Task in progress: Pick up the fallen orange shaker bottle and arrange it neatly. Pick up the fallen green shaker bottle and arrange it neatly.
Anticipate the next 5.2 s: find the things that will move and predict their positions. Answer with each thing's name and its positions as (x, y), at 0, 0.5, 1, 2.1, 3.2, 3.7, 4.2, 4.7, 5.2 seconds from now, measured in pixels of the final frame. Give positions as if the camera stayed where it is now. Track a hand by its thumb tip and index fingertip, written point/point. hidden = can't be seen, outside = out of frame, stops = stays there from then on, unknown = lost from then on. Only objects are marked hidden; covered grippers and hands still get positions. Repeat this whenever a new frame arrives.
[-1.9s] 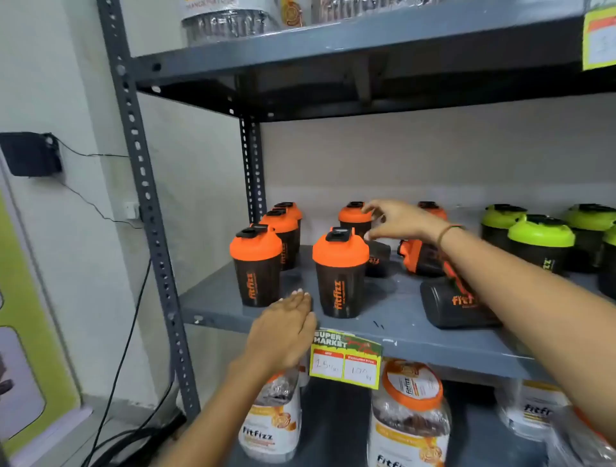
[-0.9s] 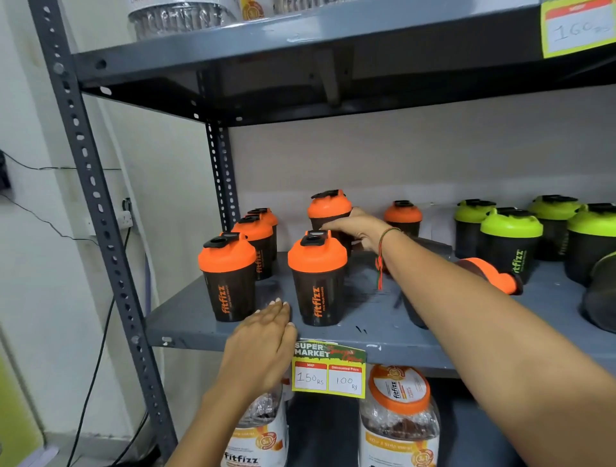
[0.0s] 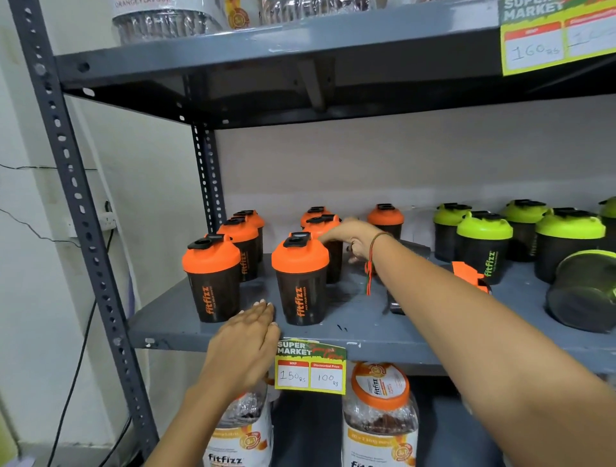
orange-lidded black shaker bottle: (409, 252) (409, 252) (399, 250) (398, 245) (393, 233) stops
orange-lidded black shaker bottle: (445, 287) (445, 287) (445, 287) (445, 287) (437, 295) (415, 278) stops
left hand: (274, 319)/(273, 298) (274, 319)/(273, 297) (275, 321)/(274, 296) (275, 322)/(275, 299) (273, 320)/(270, 305) (273, 320)/(271, 309) (266, 314)/(265, 299) (476, 352)/(472, 315) (508, 329)/(488, 325)
right hand: (312, 242)/(341, 227) (374, 237)/(381, 212) (383, 267)/(383, 240) (394, 252)/(405, 230) (450, 317)/(429, 264) (414, 269)/(393, 264) (422, 274)/(373, 263) (539, 270)/(527, 220) (564, 265)/outside

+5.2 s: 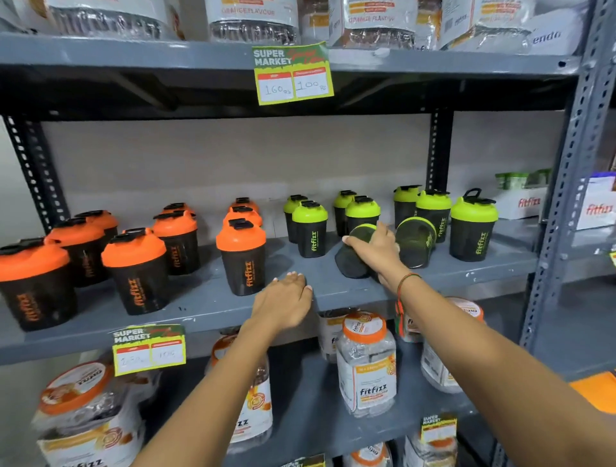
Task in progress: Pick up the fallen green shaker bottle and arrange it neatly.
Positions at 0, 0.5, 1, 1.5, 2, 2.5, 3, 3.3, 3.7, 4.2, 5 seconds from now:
green-lidded black shaker bottle: (358, 251) (348, 250) (331, 236) (322, 246) stops
green-lidded black shaker bottle: (415, 242) (415, 242) (415, 242) (415, 242) (412, 244) (400, 241) (381, 236) (383, 237) (385, 238) (383, 237) (390, 239)
left hand: (307, 286)/(302, 286) (305, 285)/(300, 284) (306, 285)/(301, 281) (307, 285)/(301, 282) (306, 285)/(301, 278) (306, 285)/(301, 277) (307, 284)/(303, 274) (306, 284)/(302, 273) (330, 271)/(292, 255) (350, 260)/(305, 249) (347, 266)/(308, 250)
right hand: (343, 236)/(378, 223) (333, 235)/(372, 228) (315, 250)/(347, 197) (307, 249)/(342, 214) (399, 222)/(429, 215) (381, 234)/(407, 217) (361, 249)/(394, 223) (363, 249)/(401, 221) (409, 217)/(418, 209) (373, 260)/(380, 228) (381, 261)/(385, 227)

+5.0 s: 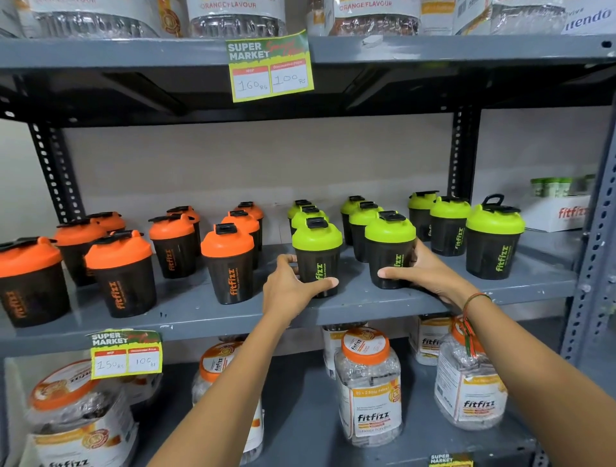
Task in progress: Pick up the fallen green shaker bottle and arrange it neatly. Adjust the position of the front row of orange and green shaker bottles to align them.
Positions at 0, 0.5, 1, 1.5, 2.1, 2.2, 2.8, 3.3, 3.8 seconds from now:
orange-lidded black shaker bottle: (174, 246) (174, 246) (174, 246) (174, 246) (174, 246) (174, 246) (174, 246) (174, 246) (175, 232)
orange-lidded black shaker bottle: (229, 263) (229, 263) (229, 263) (229, 263) (224, 264) (219, 265) (211, 269) stops
orange-lidded black shaker bottle: (121, 273) (121, 273) (121, 273) (121, 273) (132, 270) (133, 270) stops
left hand: (338, 278)/(300, 259) (339, 279)/(298, 258) (247, 280)/(233, 271) (130, 313)/(80, 284) (139, 300)/(119, 284) (140, 299)/(118, 283) (139, 298)/(117, 279) (70, 191)/(76, 194) (156, 232)/(164, 206)
right hand: (378, 275)/(388, 237) (384, 269)/(400, 223) (346, 206)/(376, 180) (207, 284)/(267, 241) (200, 294)/(238, 261) (192, 295)/(235, 263) (182, 297)/(230, 261) (255, 189)/(256, 192) (236, 225)/(239, 202)

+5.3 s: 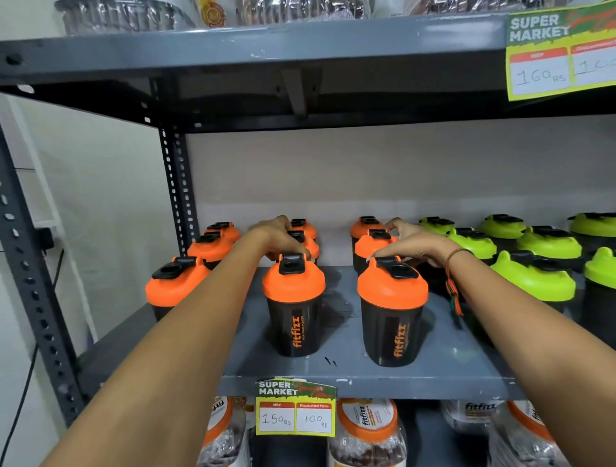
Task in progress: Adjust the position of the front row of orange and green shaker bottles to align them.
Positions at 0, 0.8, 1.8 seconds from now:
orange-lidded black shaker bottle: (175, 292) (175, 292) (178, 308)
left hand: (311, 257)/(293, 230) (301, 191)/(276, 197) (196, 340)/(178, 310)
right hand: (370, 256)/(380, 231) (385, 204)/(407, 184) (264, 338)/(315, 305)

